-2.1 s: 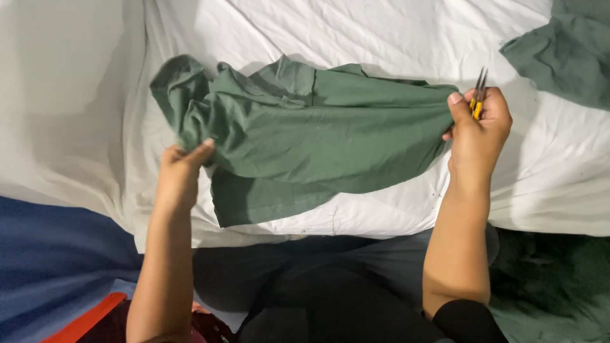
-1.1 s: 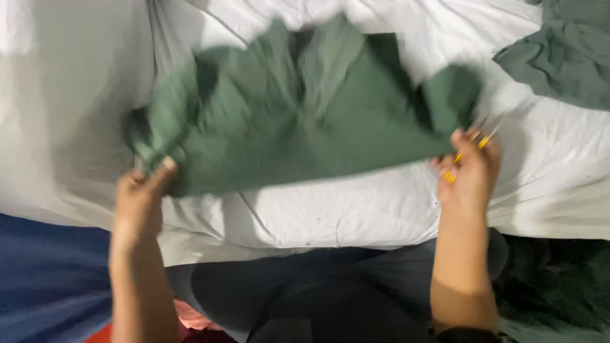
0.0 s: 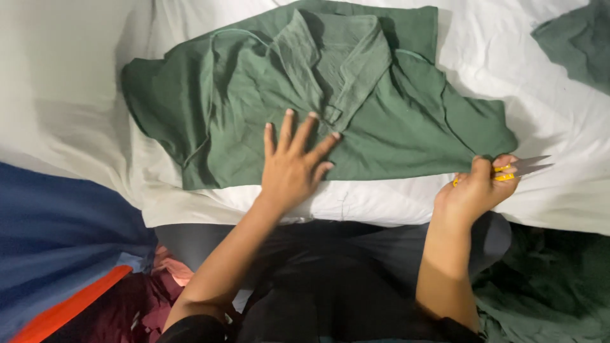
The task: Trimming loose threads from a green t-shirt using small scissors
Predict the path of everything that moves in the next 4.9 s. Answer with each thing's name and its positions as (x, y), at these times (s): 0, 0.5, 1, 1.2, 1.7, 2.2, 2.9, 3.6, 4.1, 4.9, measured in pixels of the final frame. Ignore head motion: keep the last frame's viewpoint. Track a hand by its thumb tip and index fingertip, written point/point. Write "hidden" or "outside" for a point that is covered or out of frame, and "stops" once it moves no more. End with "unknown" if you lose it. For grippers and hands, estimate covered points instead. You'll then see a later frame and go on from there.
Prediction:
green collared t-shirt: (305, 100) (280, 94) (280, 94) (279, 97) (277, 95) (285, 100) (322, 88) stops
small yellow-handled scissors: (511, 171) (354, 160) (365, 144) (317, 109) (358, 133) (379, 134) (401, 154) (400, 115) (349, 68) (383, 69)
left hand: (332, 167)/(338, 137) (300, 185)/(300, 176) (199, 124)/(171, 101) (261, 132)/(250, 105) (265, 133)/(256, 111) (165, 113)/(154, 116) (350, 136)/(352, 108) (222, 54)/(202, 40) (292, 68)/(306, 66) (305, 83)/(303, 81)
right hand: (477, 162)/(494, 168) (333, 156)/(344, 153) (345, 128)/(352, 131) (306, 111)/(313, 103) (340, 140)/(337, 147) (368, 128)/(358, 132) (418, 132)/(392, 129) (379, 125)/(395, 106) (340, 71)/(336, 60) (367, 63)/(364, 68)

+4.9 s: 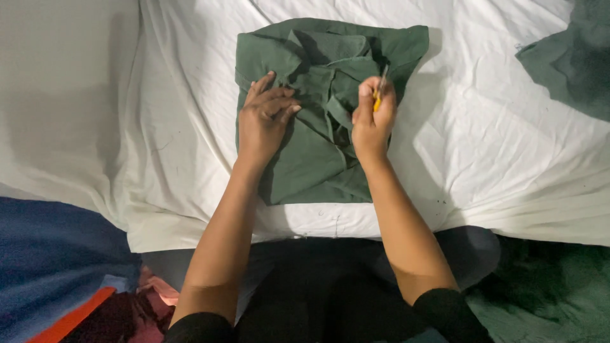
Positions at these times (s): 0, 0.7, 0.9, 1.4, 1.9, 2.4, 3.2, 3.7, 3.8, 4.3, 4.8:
green collared t-shirt: (316, 112) (320, 114) (320, 115) (321, 108) (343, 114) (347, 113) (332, 115) (336, 114) (335, 114) (337, 123) (333, 124)
small yellow-handled scissors: (379, 93) (380, 175) (331, 160) (341, 169) (372, 166) (393, 154) (415, 47) (489, 49) (502, 63) (445, 66) (425, 39)
left hand: (301, 104)/(298, 102) (306, 252)/(296, 244) (260, 157)/(251, 143) (236, 16)/(243, 2) (308, 77)/(304, 36) (318, 173)/(306, 131) (351, 163)/(351, 135) (347, 159)/(347, 135) (345, 157)/(345, 134) (293, 130)/(276, 102) (309, 20)/(293, 17)
right hand: (363, 88)/(360, 92) (352, 167)/(355, 159) (318, 157)/(325, 142) (333, 163)/(334, 161) (361, 155)/(356, 146) (375, 144)/(395, 131) (397, 49)/(409, 40) (483, 31)/(467, 38) (487, 57)/(468, 70) (417, 60)/(426, 63) (400, 38)/(406, 45)

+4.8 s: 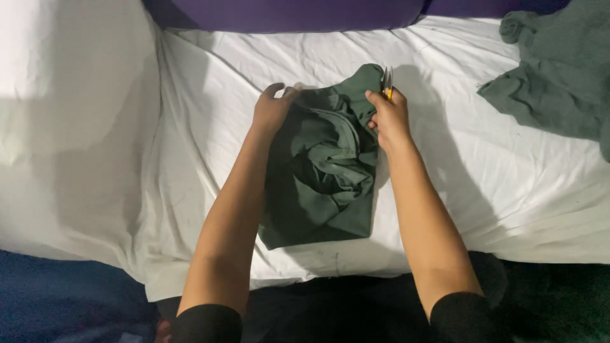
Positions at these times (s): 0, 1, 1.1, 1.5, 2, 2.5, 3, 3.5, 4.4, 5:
green collared t-shirt: (322, 167) (310, 187) (310, 187) (312, 187) (311, 184) (306, 183) (308, 183) stops
small yellow-handled scissors: (388, 90) (365, 221) (371, 227) (329, 249) (353, 226) (347, 205) (358, 243) (324, 196) (326, 269) (331, 257)
left hand: (292, 86)/(280, 84) (240, 214)/(243, 222) (241, 216)/(242, 217) (254, 212)/(252, 204) (303, 212)/(293, 194) (301, 212)/(291, 195) (288, 206)/(288, 193) (292, 206)/(280, 194) (300, 202)/(291, 178) (293, 204)/(286, 180)
right hand: (366, 91)/(373, 96) (352, 212)/(349, 207) (367, 216)/(358, 212) (325, 239)/(323, 230) (344, 211)/(342, 209) (333, 195)/(335, 202) (333, 240)/(334, 232) (312, 193)/(321, 185) (311, 273)/(319, 272) (324, 247)/(320, 242)

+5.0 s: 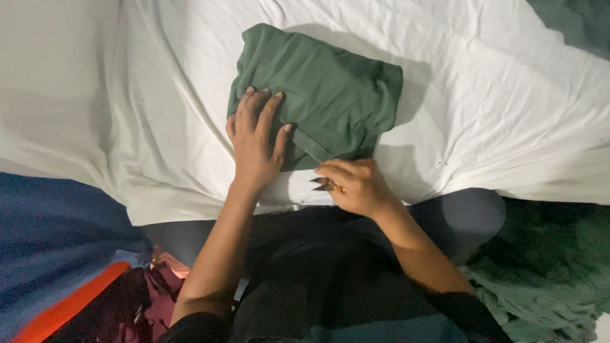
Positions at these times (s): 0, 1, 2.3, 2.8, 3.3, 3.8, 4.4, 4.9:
green collared t-shirt: (313, 98) (310, 97) (323, 49) (311, 83) (307, 86) (311, 98) outside (304, 62)
small yellow-handled scissors: (329, 185) hidden (496, 96) (381, 123) (363, 143) (382, 77) (491, 7) (425, 115)
left hand: (289, 125)/(281, 95) (274, 182)/(286, 164) (209, 106)/(183, 69) (284, 126)/(278, 96) (272, 141)/(273, 134) (258, 83)/(235, 73) (214, 34)/(176, 3) (226, 148)/(220, 144)
right hand: (322, 175)/(317, 169) (349, 211)/(335, 209) (443, 111)/(461, 66) (366, 120)/(371, 117) (347, 138)/(350, 139) (359, 79)/(379, 77) (449, 3)/(463, 23) (394, 109)/(408, 114)

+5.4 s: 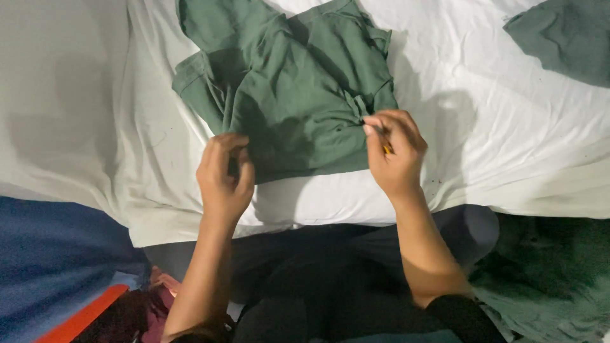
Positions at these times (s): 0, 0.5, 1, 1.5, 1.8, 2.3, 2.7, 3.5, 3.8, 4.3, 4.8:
small yellow-handled scissors: (385, 145) (370, 106) (386, 120) (365, 140) (372, 134) (374, 131) (375, 131) (375, 131) (373, 130) (361, 137) (365, 136)
left hand: (242, 155)/(244, 141) (248, 143)/(245, 142) (228, 155)/(225, 152) (325, 137)/(320, 127) (319, 145)/(318, 147) (265, 165)/(255, 161) (227, 152)/(224, 152) (326, 144)/(326, 109) (326, 137)/(321, 126) (322, 137)/(319, 128) (320, 135)/(317, 127)
right hand: (370, 120)/(370, 120) (354, 110)/(361, 102) (358, 117)/(361, 111) (340, 138)/(345, 130) (345, 133)/(351, 128) (346, 131)/(351, 124) (347, 131)/(352, 124) (352, 132)/(352, 124) (349, 130)/(350, 127) (342, 136)/(345, 125) (343, 134)/(348, 124)

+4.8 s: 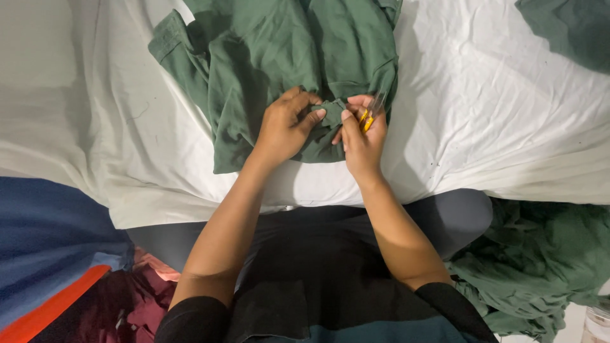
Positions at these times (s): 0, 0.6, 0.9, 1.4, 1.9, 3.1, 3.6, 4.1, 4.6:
small yellow-handled scissors: (370, 115) (368, 120) (368, 120) (371, 116) (371, 117) (343, 127) (356, 123) (349, 137) (365, 129)
left hand: (323, 113)/(320, 104) (325, 116)/(326, 112) (326, 114)/(329, 113) (333, 183)/(323, 181) (330, 114)/(328, 104) (311, 122)/(312, 115) (308, 120)/(309, 113) (304, 102)/(302, 104) (292, 98)/(294, 101)
right hand: (346, 113)/(352, 102) (341, 112)/(349, 106) (339, 111)/(346, 108) (343, 110)/(352, 107) (343, 112)/(350, 106) (317, 123)/(322, 116) (339, 112)/(336, 118) (334, 122)/(328, 120) (347, 123)/(351, 110)

